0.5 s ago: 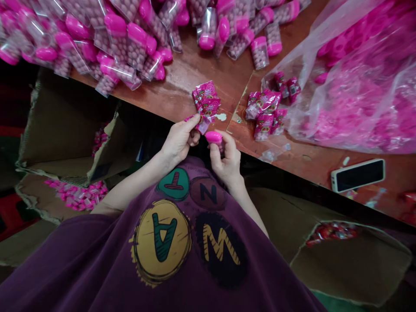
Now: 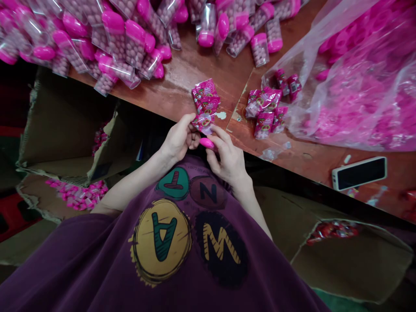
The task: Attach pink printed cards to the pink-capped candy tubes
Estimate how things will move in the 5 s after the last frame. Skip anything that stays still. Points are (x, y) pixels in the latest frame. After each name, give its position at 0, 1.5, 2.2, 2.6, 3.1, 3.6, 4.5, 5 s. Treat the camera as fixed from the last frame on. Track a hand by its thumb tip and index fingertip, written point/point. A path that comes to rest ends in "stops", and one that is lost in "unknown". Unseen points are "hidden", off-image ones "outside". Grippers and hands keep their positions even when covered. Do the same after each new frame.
pink-capped candy tube: (209, 146) (218, 144) (213, 141) (209, 138) (210, 133) (209, 131) (298, 94) (298, 94)
pink printed card sleeve: (203, 122) (207, 121) (201, 117) (199, 120) (198, 115) (205, 121) (298, 96) (298, 96)
left hand: (200, 110)/(200, 127) (203, 106)/(197, 130) (215, 119)/(203, 137) (216, 118)/(207, 137) (218, 122)/(206, 136) (218, 121)/(211, 138) (203, 110)/(201, 103) (210, 105)/(206, 108)
right hand: (207, 151)/(204, 135) (221, 137)/(226, 132) (218, 133)/(216, 137) (207, 140)/(215, 136) (219, 138)/(214, 132) (213, 138)/(220, 127) (224, 100)/(229, 92) (211, 108)/(213, 114)

